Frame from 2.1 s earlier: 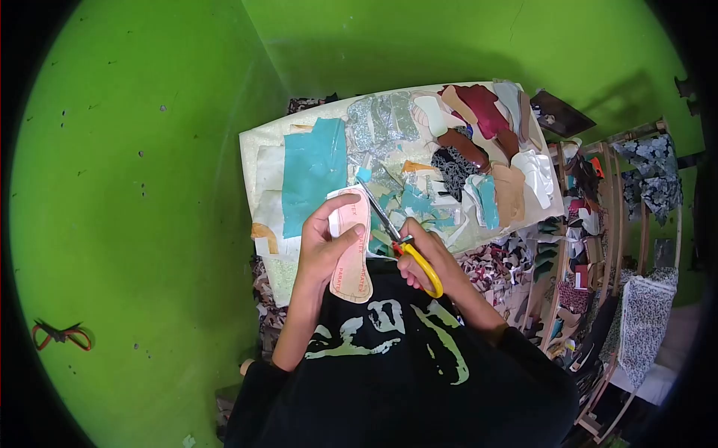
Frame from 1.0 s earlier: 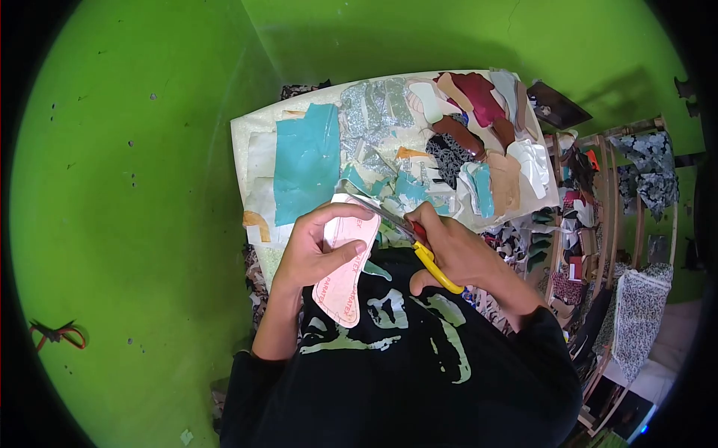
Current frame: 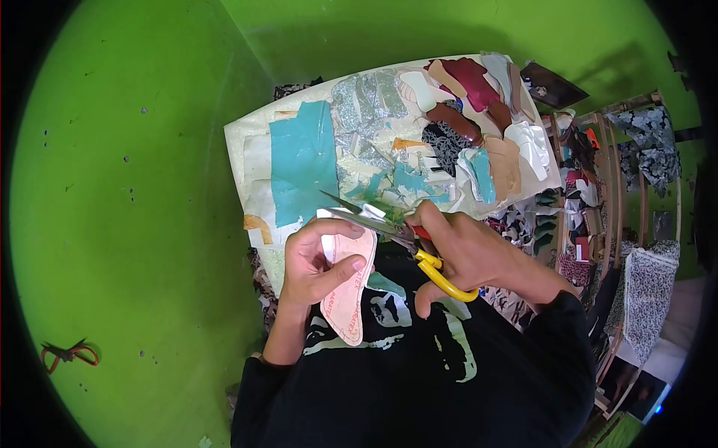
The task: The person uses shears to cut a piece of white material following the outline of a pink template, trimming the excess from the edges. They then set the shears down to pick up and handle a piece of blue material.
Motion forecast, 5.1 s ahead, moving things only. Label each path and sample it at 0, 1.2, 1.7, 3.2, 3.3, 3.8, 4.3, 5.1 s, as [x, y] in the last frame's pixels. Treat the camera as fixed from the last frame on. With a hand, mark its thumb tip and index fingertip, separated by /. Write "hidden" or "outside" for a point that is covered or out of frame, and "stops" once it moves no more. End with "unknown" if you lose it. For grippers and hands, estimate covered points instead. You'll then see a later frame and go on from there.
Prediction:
shears with yellow and red handles: [407, 237] [430, 242] [430, 243] [343, 233] [342, 240] [361, 208] [314, 193] [289, 296]
pink template: [347, 282] [346, 287] [346, 289] [313, 246] [309, 253] [311, 263] [292, 259] [215, 266]
small white-backed turquoise piece: [335, 260] hidden hidden [305, 249] [301, 258] [316, 278] [300, 280] [226, 243]
left hand: [359, 263]/[352, 233] [360, 270]/[371, 250] [361, 273]/[368, 246] [317, 225]/[307, 198] [299, 225]/[287, 203] [296, 294]/[302, 260] [289, 300]/[297, 265] [252, 261]/[242, 237]
right hand: [418, 319]/[421, 227] [449, 308]/[453, 224] [449, 310]/[449, 223] [326, 283]/[333, 235] [324, 279]/[328, 240] [324, 233]/[347, 202] [283, 231]/[302, 194] [274, 344]/[304, 284]

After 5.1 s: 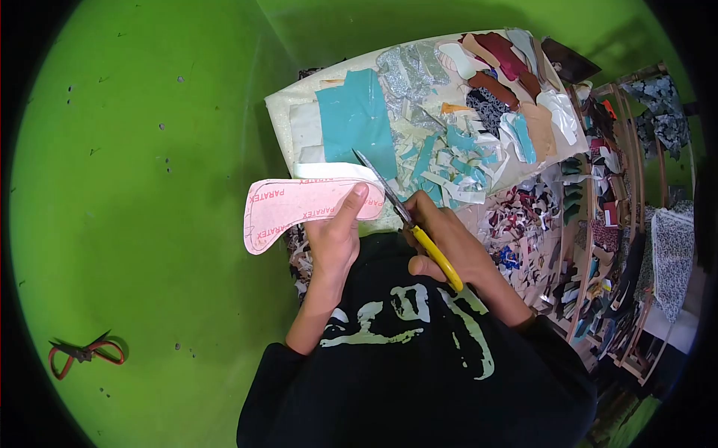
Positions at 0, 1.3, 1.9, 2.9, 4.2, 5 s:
shears with yellow and red handles: [408, 223] [514, 171] [528, 153] [544, 146] [544, 145] [544, 140]
pink template: [309, 203] [442, 112] [478, 107] [507, 105] [491, 106] [513, 127]
small white-backed turquoise piece: [325, 174] [457, 102] [488, 98] [515, 102] [495, 97] [517, 114]
left hand: [360, 190]/[344, 167] [484, 126]/[466, 110] [511, 124]/[482, 99] [535, 129]/[515, 105] [522, 123]/[499, 105] [513, 110]/[508, 109]
right hand: [405, 276]/[413, 216] [515, 194]/[513, 177] [533, 176]/[523, 150] [552, 161]/[539, 150] [561, 162]/[528, 152] [534, 156]/[526, 132]

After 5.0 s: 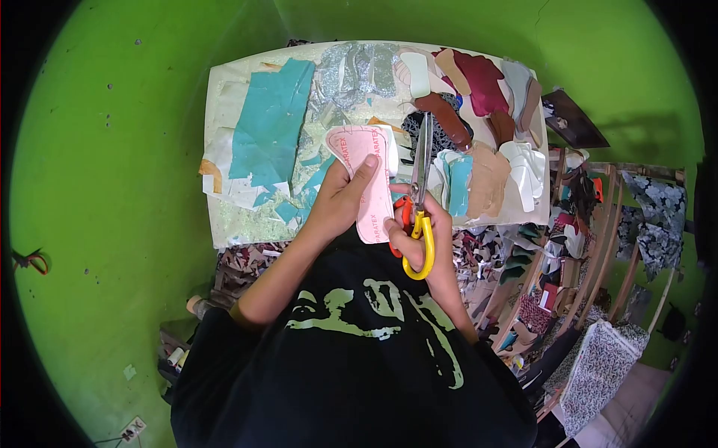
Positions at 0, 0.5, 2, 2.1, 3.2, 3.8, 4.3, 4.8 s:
shears with yellow and red handles: [417, 208] [412, 213] [403, 243] [403, 243] [399, 231] [406, 223] stops
pink template: [369, 179] [362, 189] [365, 200] [365, 199] [362, 189] [368, 200] [376, 207] [370, 205]
small white-backed turquoise piece: [386, 162] [379, 165] [365, 155] [364, 156] [383, 185] [386, 200] [395, 203] [388, 206]
left hand: [372, 157]/[381, 152] [369, 155]/[375, 160] [365, 154]/[359, 155] [366, 155]/[359, 155] [377, 153]/[381, 151] [382, 159]/[384, 156] [392, 168]/[395, 164] [387, 163]/[388, 154]
right hand: [388, 225]/[392, 190] [384, 233]/[386, 196] [397, 278]/[409, 240] [398, 277]/[408, 241] [381, 251]/[407, 223] [393, 247]/[412, 223] [397, 247]/[416, 210] [375, 258]/[416, 207]

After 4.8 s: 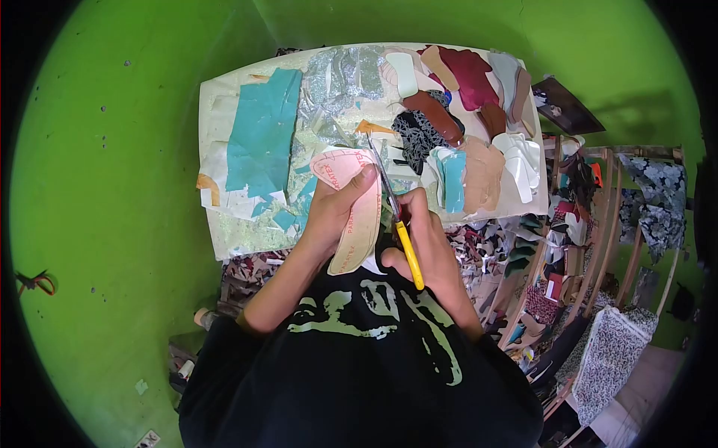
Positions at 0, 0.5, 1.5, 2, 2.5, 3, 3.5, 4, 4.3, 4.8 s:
shears with yellow and red handles: [398, 220] [399, 219] [391, 234] [296, 249] [231, 259] [220, 268] [262, 234] [329, 198] [310, 190] [272, 210]
pink template: [357, 208] [357, 207] [326, 241] [246, 248] [199, 255] [192, 265] [218, 261] [270, 235] [256, 218] [234, 217]
small white-backed turquoise piece: [375, 208] [377, 207] [340, 244] [235, 257] [183, 268] [180, 278] [203, 275] [257, 239] [245, 217] [213, 212]
left hand: [369, 166]/[371, 157] [376, 171]/[366, 152] [350, 217]/[345, 196] [234, 235]/[236, 204] [182, 244]/[187, 220] [182, 259]/[189, 235] [197, 240]/[208, 225] [240, 192]/[255, 189] [228, 180]/[230, 172] [205, 180]/[206, 165]
right hand: [366, 260]/[404, 207] [369, 259]/[409, 208] [364, 284]/[401, 226] [257, 318]/[286, 234] [192, 312]/[226, 260] [181, 319]/[215, 275] [206, 261]/[233, 231] [266, 212]/[297, 186] [263, 258]/[305, 170] [238, 282]/[277, 198]

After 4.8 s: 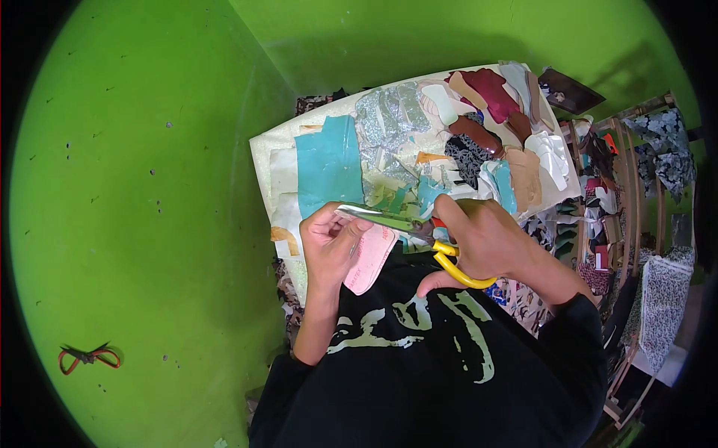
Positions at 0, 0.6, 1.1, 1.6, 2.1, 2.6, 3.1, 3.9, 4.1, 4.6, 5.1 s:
shears with yellow and red handles: [426, 234] [418, 239] [414, 244] [399, 216] [400, 234] stops
pink template: [371, 252] [349, 266] [347, 269] [335, 239] [349, 244] [374, 221] [382, 208] stops
small white-backed turquoise piece: [380, 246] [356, 264] [355, 271] [347, 257] [342, 250] [344, 245] [363, 255] [498, 207] [505, 190] stops
left hand: [367, 220]/[363, 207] [353, 249]/[351, 233] [354, 259]/[354, 244] [306, 232]/[315, 223] [323, 240]/[330, 228] [330, 248]/[335, 235] [345, 237]/[359, 235] [500, 192]/[501, 186] [503, 174]/[503, 165] [432, 219]/[430, 215] [347, 243]/[341, 241]
right hand: [428, 295]/[449, 220] [408, 307]/[424, 226] [402, 305]/[421, 235] [393, 228]/[408, 212] [352, 258]/[359, 254] [379, 234]/[383, 230] [381, 265]/[381, 248] [513, 226]/[515, 224] [518, 212]/[522, 209] [473, 222]/[473, 215] [391, 248]/[387, 228]

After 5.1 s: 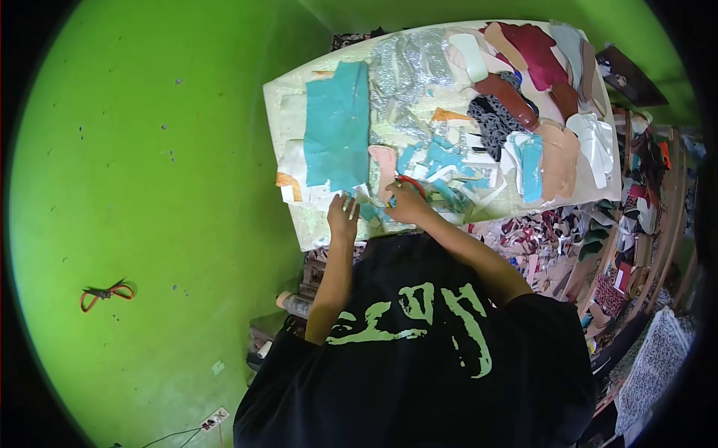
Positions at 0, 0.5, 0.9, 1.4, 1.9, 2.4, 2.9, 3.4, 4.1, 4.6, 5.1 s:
shears with yellow and red handles: [408, 184] [408, 184] [408, 184] [408, 184] [408, 184] [397, 197] [426, 227] [414, 215] stops
pink template: [385, 169] [397, 168] [443, 180] [448, 175] [443, 132] stops
large white-backed turquoise sheet: [338, 128] [337, 128] [354, 102] [404, 129] [399, 129] [402, 129] [403, 129] [403, 134] stops
left hand: [342, 196]/[340, 193] [310, 172]/[317, 178] [364, 168]/[373, 157] [351, 178]/[349, 171] [374, 190]/[378, 188] [376, 178]/[381, 180] [399, 177]/[401, 179] [406, 184]/[405, 184] stops
right hand: [386, 210]/[387, 187] [384, 190]/[389, 190] [419, 204]/[415, 197] [433, 187]/[443, 188] [421, 181]/[426, 174] [401, 210]/[409, 189] [414, 247]/[423, 239] [412, 224]/[405, 227] [407, 219]/[399, 223] stops

